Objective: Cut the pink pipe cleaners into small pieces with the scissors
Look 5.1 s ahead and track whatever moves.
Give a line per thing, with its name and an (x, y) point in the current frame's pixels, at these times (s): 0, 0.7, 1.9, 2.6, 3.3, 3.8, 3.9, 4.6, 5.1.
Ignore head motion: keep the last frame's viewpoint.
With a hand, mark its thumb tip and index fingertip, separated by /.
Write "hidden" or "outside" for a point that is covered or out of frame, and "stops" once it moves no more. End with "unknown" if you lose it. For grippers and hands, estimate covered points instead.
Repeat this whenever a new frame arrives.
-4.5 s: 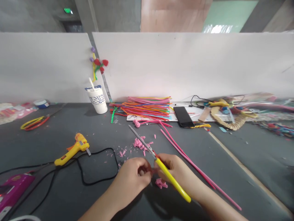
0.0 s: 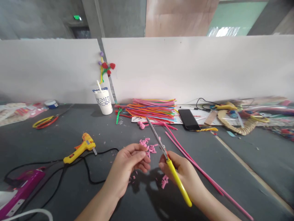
yellow and red handled scissors: (167, 158) (171, 158) (159, 166) (159, 166) (159, 166) (160, 166) (163, 164) (169, 157) (166, 161)
short pink pipe cleaner piece: (147, 151) (158, 165) (134, 144) (133, 143) (134, 143) (135, 144) (138, 147) (163, 170) (144, 152)
left hand: (146, 152)/(147, 151) (162, 167)/(159, 162) (137, 146)/(136, 146) (135, 146)/(136, 146) (135, 145)/(136, 145) (136, 145)/(136, 144) (138, 146)/(138, 146) (163, 170)/(163, 173) (147, 153)/(147, 153)
right hand: (159, 163)/(165, 168) (161, 165)/(164, 171) (158, 172)/(164, 169) (157, 174)/(165, 173) (157, 173)/(167, 175) (158, 170)/(169, 174) (159, 168)/(170, 173) (162, 166)/(164, 169) (160, 172)/(166, 172)

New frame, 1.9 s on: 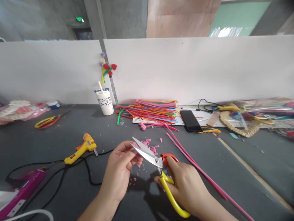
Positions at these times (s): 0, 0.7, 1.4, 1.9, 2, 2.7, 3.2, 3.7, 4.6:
yellow and red handled scissors: (160, 168) (160, 169) (160, 169) (161, 168) (164, 167) (171, 159) (168, 163) (159, 167) (159, 167)
short pink pipe cleaner piece: (135, 145) (134, 145) (135, 145) (136, 145) (139, 149) (164, 173) (146, 154) (134, 145) (133, 146)
left hand: (138, 148)/(137, 148) (136, 147)/(138, 147) (137, 147)/(137, 147) (137, 147)/(137, 146) (139, 148)/(139, 148) (165, 172)/(164, 176) (149, 155)/(148, 155) (136, 148)/(137, 149) (135, 148)/(137, 147)
right hand: (160, 175)/(165, 171) (158, 176)/(167, 176) (159, 175)/(169, 178) (160, 173)/(170, 177) (160, 171)/(171, 176) (163, 168)/(165, 171) (162, 175)/(168, 174) (159, 174)/(163, 172) (155, 176)/(165, 174)

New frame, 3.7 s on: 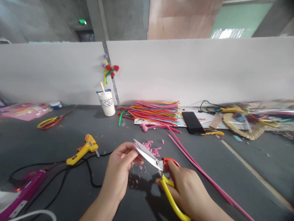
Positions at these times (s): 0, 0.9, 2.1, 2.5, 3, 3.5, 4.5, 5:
yellow and red handled scissors: (162, 169) (161, 170) (164, 172) (163, 174) (163, 175) (164, 174) (176, 159) (169, 166)
short pink pipe cleaner piece: (136, 147) (135, 148) (138, 147) (136, 146) (136, 146) (136, 147) (167, 177) (148, 153)
left hand: (139, 150)/(139, 151) (137, 150)/(139, 149) (140, 149)/(143, 151) (138, 148)/(140, 151) (139, 149)/(140, 153) (138, 149)/(140, 154) (168, 178)/(167, 180) (150, 155)/(150, 154)
right hand: (161, 177)/(166, 174) (157, 178)/(168, 177) (159, 184)/(170, 184) (155, 188)/(170, 188) (155, 187)/(170, 187) (157, 184)/(172, 187) (170, 173)/(171, 174) (162, 180)/(171, 176)

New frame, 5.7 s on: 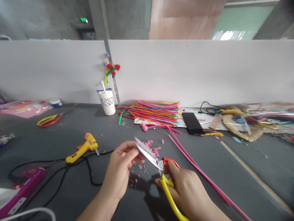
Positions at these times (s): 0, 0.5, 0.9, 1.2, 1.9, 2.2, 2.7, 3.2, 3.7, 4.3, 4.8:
yellow and red handled scissors: (162, 169) (162, 170) (163, 170) (163, 171) (179, 159) (180, 159) (175, 162) (166, 169) (163, 168) stops
short pink pipe cleaner piece: (137, 145) (138, 145) (137, 145) (137, 146) (166, 175) (165, 172) (168, 178) (143, 147) (138, 144) stops
left hand: (138, 148)/(140, 148) (139, 148)/(140, 148) (139, 148)/(141, 147) (139, 148)/(140, 147) (168, 176)/(169, 184) (166, 174)/(166, 180) (169, 177)/(171, 183) (145, 150)/(146, 151) (141, 148)/(143, 150) stops
right hand: (160, 178)/(166, 174) (161, 178)/(166, 177) (160, 179)/(166, 179) (158, 179)/(167, 181) (167, 167)/(166, 173) (167, 165)/(171, 173) (167, 172)/(170, 176) (160, 181)/(170, 176) (161, 177)/(168, 174) (161, 176)/(168, 177) (161, 176)/(171, 180)

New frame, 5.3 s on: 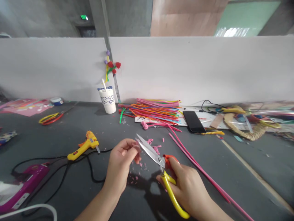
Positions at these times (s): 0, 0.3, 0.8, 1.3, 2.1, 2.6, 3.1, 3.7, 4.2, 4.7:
yellow and red handled scissors: (164, 166) (179, 160) (180, 157) (172, 159) (163, 167) (163, 168) (163, 168) (177, 156) (177, 157) (184, 152)
short pink pipe cleaner piece: (138, 144) (159, 162) (168, 173) (152, 153) (138, 143) (138, 142) (138, 142) (158, 159) (166, 170) (164, 167)
left hand: (139, 147)/(139, 149) (158, 163)/(158, 167) (161, 169)/(162, 173) (155, 155)/(154, 157) (140, 145)/(142, 145) (139, 144)/(141, 143) (139, 144)/(141, 142) (158, 162)/(159, 164) (166, 172)/(168, 180) (166, 169)/(165, 174)
right hand: (160, 175)/(168, 175) (165, 166)/(165, 169) (167, 165)/(171, 172) (165, 170)/(170, 169) (157, 178)/(166, 174) (157, 176)/(168, 177) (160, 174)/(170, 178) (164, 163)/(165, 166) (165, 166)/(169, 172) (170, 157)/(174, 169)

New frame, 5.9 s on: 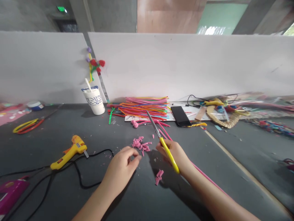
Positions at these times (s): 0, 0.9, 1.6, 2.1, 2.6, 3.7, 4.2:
yellow and red handled scissors: (161, 139) (159, 150) (156, 155) (155, 156) (156, 158) (153, 163) (152, 163)
short pink pipe cleaner piece: hidden (153, 168) (153, 169) (153, 170) (138, 148) (124, 141) (124, 142)
left hand: (137, 157)/(140, 159) (153, 167)/(151, 171) (156, 168)/(149, 164) (157, 171)/(155, 174) (139, 149)/(139, 150) (126, 145)/(127, 143) (125, 144)/(126, 142)
right hand: (158, 148)/(160, 150) (158, 160)/(158, 163) (155, 166)/(155, 168) (156, 168)/(158, 171) (152, 169)/(158, 166) stops

